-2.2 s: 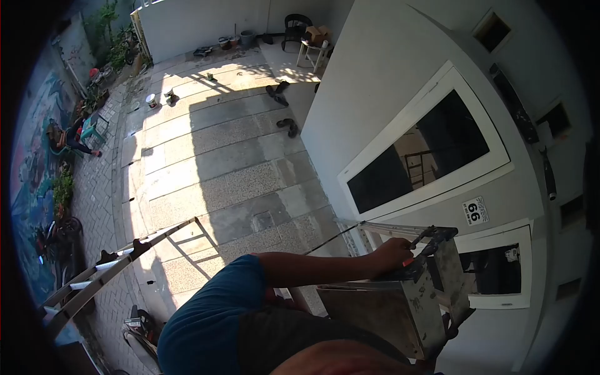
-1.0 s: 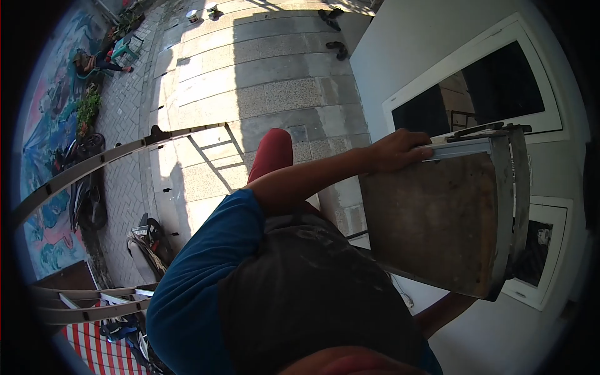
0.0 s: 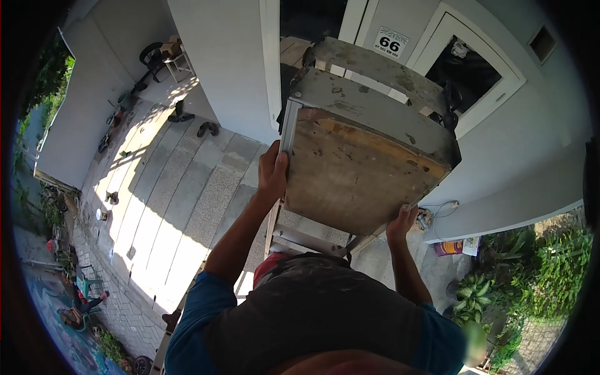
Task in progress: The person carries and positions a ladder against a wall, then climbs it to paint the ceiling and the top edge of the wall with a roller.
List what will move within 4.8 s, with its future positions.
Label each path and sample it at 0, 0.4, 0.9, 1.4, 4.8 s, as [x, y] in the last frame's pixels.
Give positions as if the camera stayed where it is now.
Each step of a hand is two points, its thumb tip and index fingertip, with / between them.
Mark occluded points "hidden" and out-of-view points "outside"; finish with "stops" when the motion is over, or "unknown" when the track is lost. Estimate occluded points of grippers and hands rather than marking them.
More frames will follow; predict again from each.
aluminium stepladder with plywood panel: [356, 178] [355, 177] [364, 175] [359, 164] hidden
left hand: [284, 150]/[291, 146] [287, 155]/[295, 143] [292, 188]/[294, 172] [296, 186]/[295, 172] unknown
right hand: [407, 204]/[410, 191] [418, 208]/[416, 193] [427, 215]/[424, 200] [431, 207]/[428, 191] unknown

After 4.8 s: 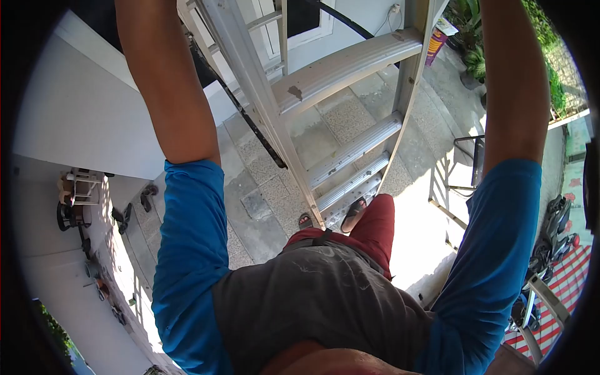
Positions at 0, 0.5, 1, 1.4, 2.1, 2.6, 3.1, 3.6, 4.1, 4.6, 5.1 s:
aluminium stepladder with plywood panel: hidden hidden hidden [333, 76] [334, 44] [345, 38] [322, 25] [328, 14] [286, 28] [182, 75] [113, 171]

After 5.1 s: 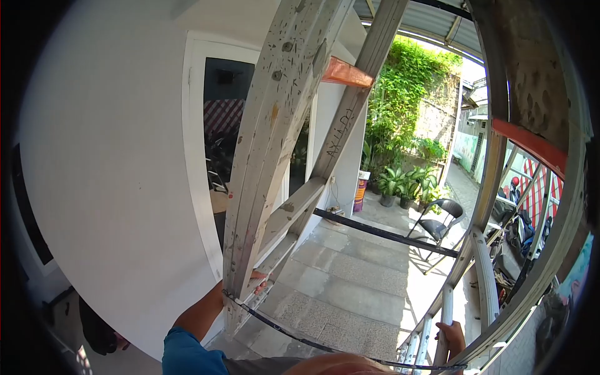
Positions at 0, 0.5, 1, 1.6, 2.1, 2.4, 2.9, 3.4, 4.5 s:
aluminium stepladder with plywood panel: [375, 225] [391, 316] [361, 363] outside outside [239, 370] [252, 362] [258, 374] outside
left hand: [266, 276]/[272, 278] [239, 353]/[247, 350] [217, 368]/[227, 365] [179, 334]/[189, 335] [181, 319]/[185, 321] [190, 312]/[197, 315] [164, 286]/[167, 281] unknown
right hand: [438, 325]/[440, 328] [448, 374]/[450, 374] outside outside outside outside outside outside unknown

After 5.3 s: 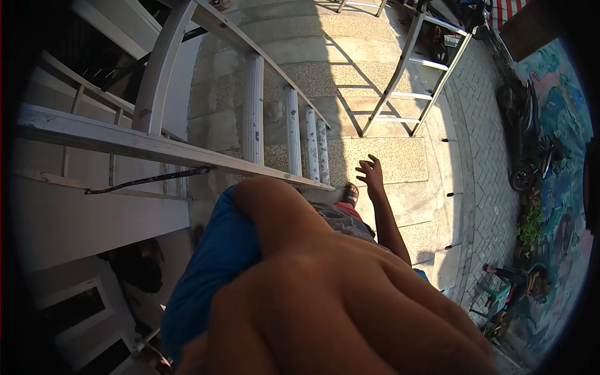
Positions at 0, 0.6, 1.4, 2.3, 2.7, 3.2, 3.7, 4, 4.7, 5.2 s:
aluminium stepladder with plywood panel: [187, 131] [187, 131] [223, 103] [243, 114] [243, 114] [148, 104] [102, 104] [93, 109] [90, 120] [73, 72]
left hand: [260, 326]/outside [533, 191]/[543, 241] [151, 135]/[110, 153] [154, 129]/[125, 148] [147, 140]/[126, 162] [146, 164]/[132, 181] [151, 163]/[142, 170] [134, 186]/[149, 175] [134, 179]/[151, 180] [131, 182]/[139, 185]
right hand: [361, 162]/[369, 155] [373, 151]/[373, 141] outside [169, 13]/[168, 15] [172, 7]/[169, 16] [178, 9]/[173, 17] [185, 15]/[178, 17] [187, 22]/[182, 24] unknown

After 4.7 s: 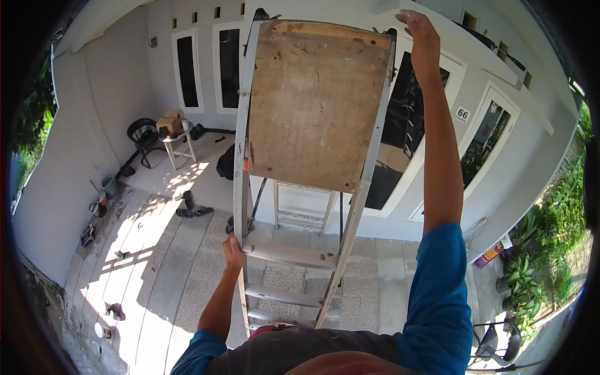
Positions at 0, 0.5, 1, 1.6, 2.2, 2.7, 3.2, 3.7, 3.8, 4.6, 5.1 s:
aluminium stepladder with plywood panel: [305, 183] [303, 194] [305, 189] [308, 129] [302, 90] [309, 85] [314, 102] [316, 117] [315, 115] [318, 95] [313, 107]
left hand: [233, 237]/[238, 240] [231, 237]/[236, 234] [231, 236]/[237, 235] [236, 239]/[241, 241] [219, 157]/[234, 162] [245, 98]/[249, 103] [237, 96]/[240, 100] unknown
right hand: [410, 20]/[404, 16] [385, 12]/[380, 19] [388, 14]/[384, 17] [388, 26]/[387, 22] [388, 35]/[387, 33] [385, 18]/[379, 20] [337, 29]/[344, 33] [338, 33]/[342, 36] [337, 32]/[344, 34] stops

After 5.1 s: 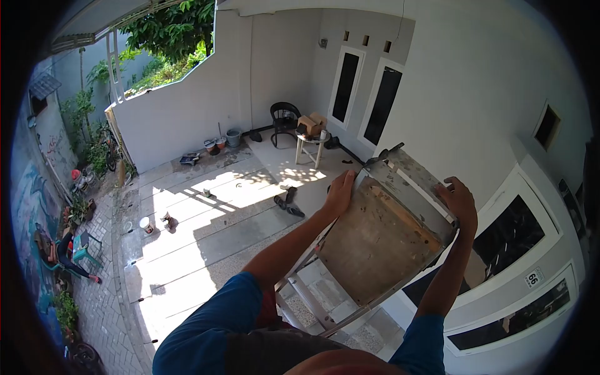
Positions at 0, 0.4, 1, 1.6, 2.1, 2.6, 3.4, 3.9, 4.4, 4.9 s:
aluminium stepladder with plywood panel: [375, 244] [378, 243] [385, 219] [395, 210] [395, 215] [395, 220] [398, 215] [395, 220] stops
left hand: [350, 171]/[355, 178] [354, 175]/[360, 179] [356, 182]/[359, 183] [354, 184]/[360, 184] [374, 163]/[375, 171] [379, 177]/[377, 179] [379, 176]/[377, 180] [379, 176]/[376, 182] [381, 175]/[375, 178] [382, 174]/[376, 177]
right hand: [438, 188]/[447, 182] [438, 191]/[448, 183] [435, 194]/[448, 183] [436, 191]/[448, 183] [437, 190]/[449, 184] [444, 189]/[449, 187] [452, 188]/[451, 186] [456, 191]/[463, 184] [460, 201]/[456, 198] [460, 201]/[455, 198]

